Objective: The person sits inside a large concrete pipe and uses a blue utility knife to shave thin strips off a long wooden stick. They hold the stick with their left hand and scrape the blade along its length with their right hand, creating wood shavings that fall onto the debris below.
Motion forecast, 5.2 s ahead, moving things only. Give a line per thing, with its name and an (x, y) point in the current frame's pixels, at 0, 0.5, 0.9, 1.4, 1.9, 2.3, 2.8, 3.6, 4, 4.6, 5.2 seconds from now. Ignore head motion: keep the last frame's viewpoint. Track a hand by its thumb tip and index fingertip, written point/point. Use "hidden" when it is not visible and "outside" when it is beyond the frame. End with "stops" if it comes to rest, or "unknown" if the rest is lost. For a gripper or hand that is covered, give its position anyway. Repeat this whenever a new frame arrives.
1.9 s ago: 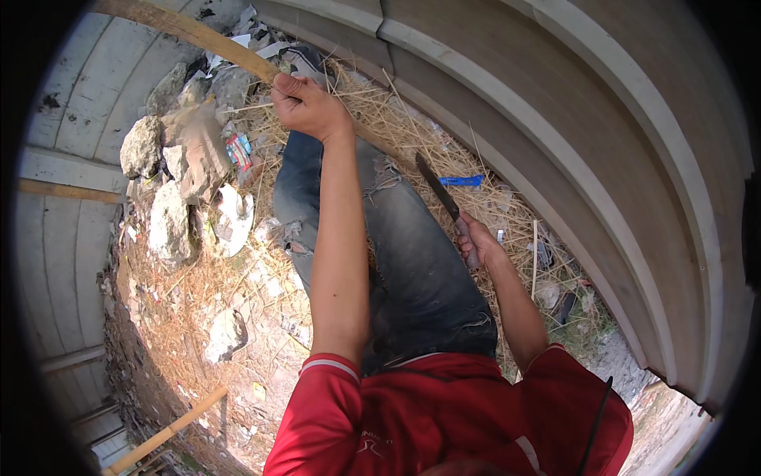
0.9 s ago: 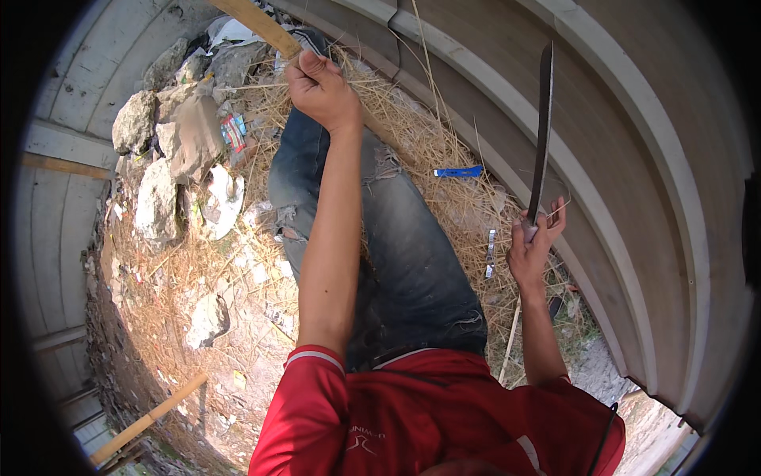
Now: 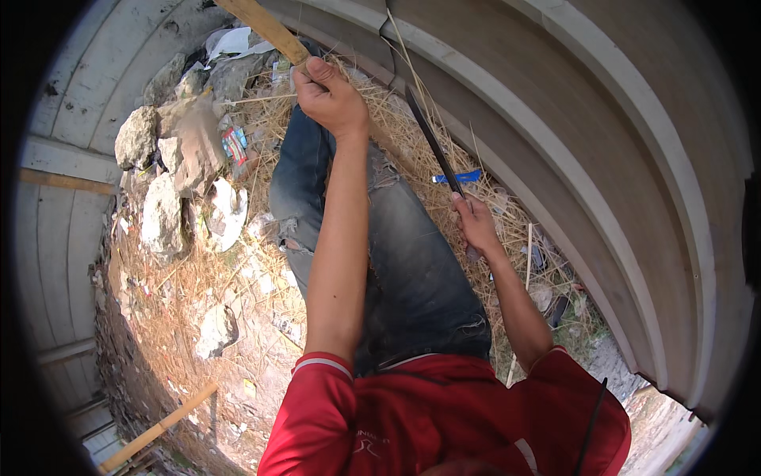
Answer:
long flat wooden stick: (295, 52) (333, 52) (317, 55) (319, 55) (304, 64) (314, 57) (311, 53) (308, 59) (310, 63) (288, 71) (345, 72)
dark-bladed machete: (441, 158) (439, 199) (466, 138) (475, 131) (452, 147) (439, 198) (437, 201) (457, 140) (437, 213) (437, 210) (494, 140)
left hand: (311, 58)/(331, 69) (305, 63)/(351, 77) (303, 67)/(340, 76) (307, 67)/(345, 78) (293, 76)/(334, 83) (298, 76)/(341, 79) (295, 75)/(339, 81) (295, 77)/(339, 83) (297, 76)/(335, 81) (283, 84)/(321, 91) (326, 61)/(357, 98)
right hand: (457, 198)/(456, 216) (453, 213)/(454, 231) (460, 198)/(448, 210) (475, 191)/(459, 208) (469, 192)/(459, 211) (454, 215)/(454, 235) (453, 224)/(453, 242) (471, 200)/(458, 216) (452, 230)/(451, 247) (453, 227)/(452, 245) (477, 202)/(463, 211)

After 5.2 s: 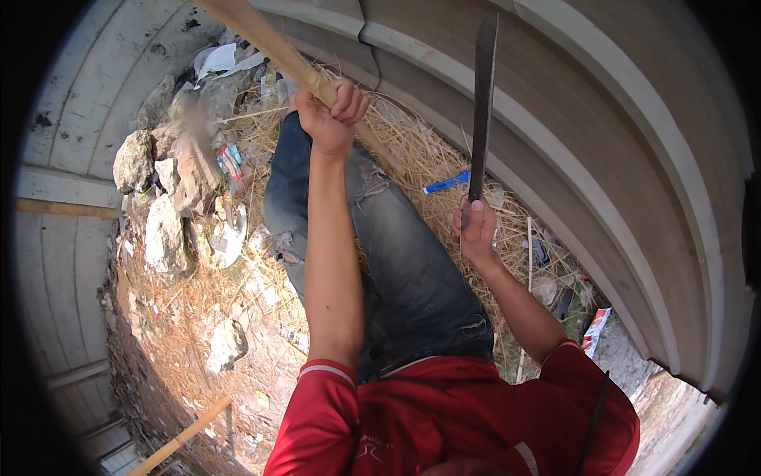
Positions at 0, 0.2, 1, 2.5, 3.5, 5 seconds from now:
long flat wooden stick: (319, 86) (327, 81) (320, 86) (331, 71) (297, 101) (192, 120)
dark-bladed machete: (480, 137) (436, 209) (452, 121) (435, 212) (437, 151) (430, 191)
left hand: (298, 77)/(334, 110) (304, 69)/(337, 105) (293, 74)/(329, 112) (305, 68)/(341, 97) (268, 93)/(309, 119) (140, 127)/(220, 140)
right hand: (468, 201)/(455, 211) (450, 216)/(454, 236) (469, 175)/(456, 198) (449, 225)/(453, 245) (454, 187)/(451, 214) (446, 216)/(449, 238)

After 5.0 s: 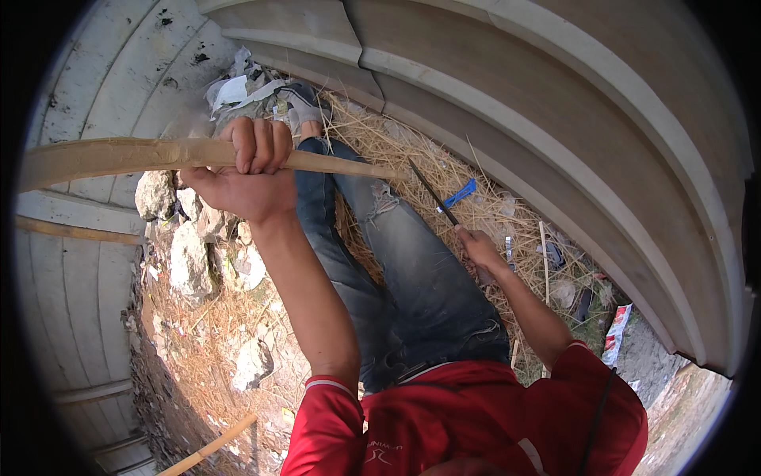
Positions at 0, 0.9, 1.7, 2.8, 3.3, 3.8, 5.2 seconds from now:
long flat wooden stick: (214, 152) (332, 99) (322, 89) (304, 90) (315, 96) (307, 104) (279, 225)
dark-bladed machete: (441, 205) (524, 121) (499, 116) (504, 116) (455, 128) (456, 151) hidden
left hand: (169, 158)/(239, 168) (317, 104)/(354, 128) (329, 95)/(350, 109) (314, 92)/(336, 105) (299, 111)/(336, 108) (290, 118)/(324, 110) (164, 282)/(205, 244)
right hand: (458, 227)/(463, 249) (502, 198)/(482, 220) (522, 176)/(501, 209) (518, 180)/(496, 209) (487, 190)/(474, 224) (485, 198)/(476, 231) (419, 216)/(425, 192)

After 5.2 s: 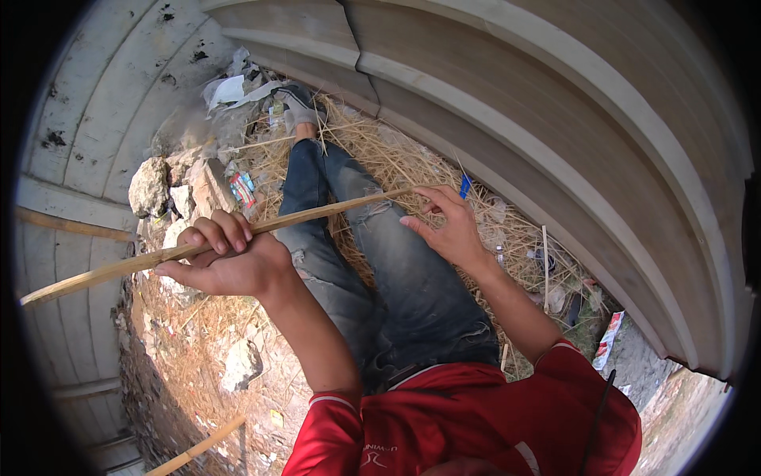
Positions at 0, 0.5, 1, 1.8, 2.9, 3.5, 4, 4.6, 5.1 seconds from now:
long flat wooden stick: (271, 224) (284, 241) (304, 239) (207, 106) (189, 217) (338, 232) (351, 245) (336, 197) (341, 187)
blue utility knife: (465, 187) (465, 187) (465, 187) (465, 187) (465, 187) (465, 187) (465, 187) (408, 176) (233, 274)
left hand: (156, 277)/(198, 240) (158, 300)/(187, 280) (225, 316)/(254, 299) (253, 251)/(272, 216) (141, 427)/(113, 354) (300, 279)/(315, 263) (369, 277)/(361, 261) (360, 228)/(353, 204) (364, 221)/(367, 204)
right hand: (410, 219)/(415, 195) (473, 179)/(471, 177) (400, 167)/(389, 175) (179, 47)/(191, 32) (433, 190)/(432, 185) (327, 226)/(329, 229) (429, 183)/(429, 178) (449, 172)/(445, 159) (369, 222)/(392, 202)

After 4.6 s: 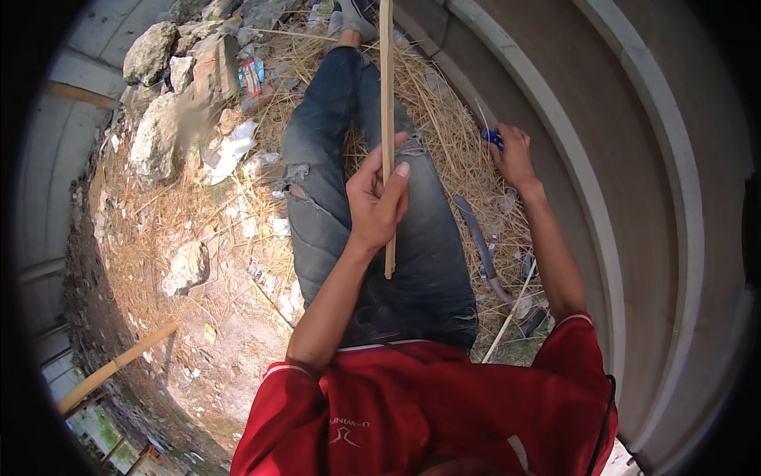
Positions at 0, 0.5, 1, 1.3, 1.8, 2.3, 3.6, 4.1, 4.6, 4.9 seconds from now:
long flat wooden stick: (388, 119) (399, 110) (392, 105) (381, 103) (382, 105) (366, 104) (388, 100) (378, 105) (362, 108) (383, 109)
blue utility knife: (492, 138) (439, 168) (426, 37) (329, 167) (335, 203) (328, 182) outside (286, 199) (313, 172) (309, 61)
left hand: (403, 165)/(401, 135) (411, 160)/(419, 142) (397, 207)/(406, 183) (388, 191)/(401, 172) (389, 203)/(402, 190) (375, 197)/(381, 185) (389, 221)/(388, 203) (381, 170)/(381, 156) (370, 168)/(370, 166) (381, 174)/(380, 174)
right hand: (490, 145)/(492, 132) (422, 164)/(449, 153) (428, 59)/(465, 71) (394, 141)/(434, 133) (403, 157)/(442, 143) (379, 160)/(412, 135) (376, 34)/(416, 28) (391, 157)/(428, 152) (377, 166)/(414, 139) (385, 81)/(433, 83)

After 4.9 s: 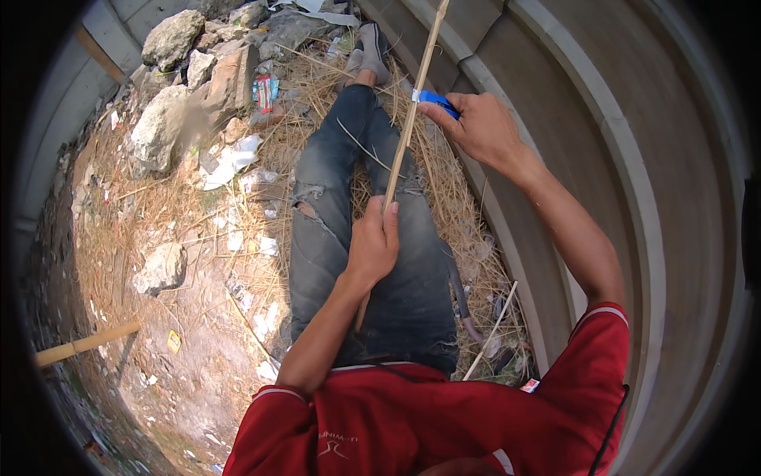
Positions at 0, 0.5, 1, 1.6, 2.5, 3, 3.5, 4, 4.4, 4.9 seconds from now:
long flat wooden stick: (402, 149) (432, 153) (401, 144) (405, 146) (405, 147) (426, 144) (410, 145) (410, 148) (395, 142) (382, 144)
blue utility knife: (438, 102) (508, 25) (414, 180) (413, 193) (467, 131) (497, 33) (504, 52) (463, 69) (405, 171) (431, 53)
left hand: (392, 205)/(388, 205) (411, 219)/(404, 216) (393, 212)/(388, 208) (395, 215)/(389, 212) (393, 217)/(390, 224) (405, 221)/(399, 225) (388, 221)/(396, 235) (386, 216)/(396, 232) (374, 211)/(387, 227) (367, 209)/(382, 225)
right hand: (416, 125)/(449, 134) (488, 30)/(513, 59) (406, 192)/(438, 184) (410, 191)/(443, 182) (459, 140)/(485, 151) (490, 31)/(508, 51) (491, 61)/(508, 85) (442, 89)/(464, 103) (404, 178)/(437, 161) (423, 64)/(452, 68)

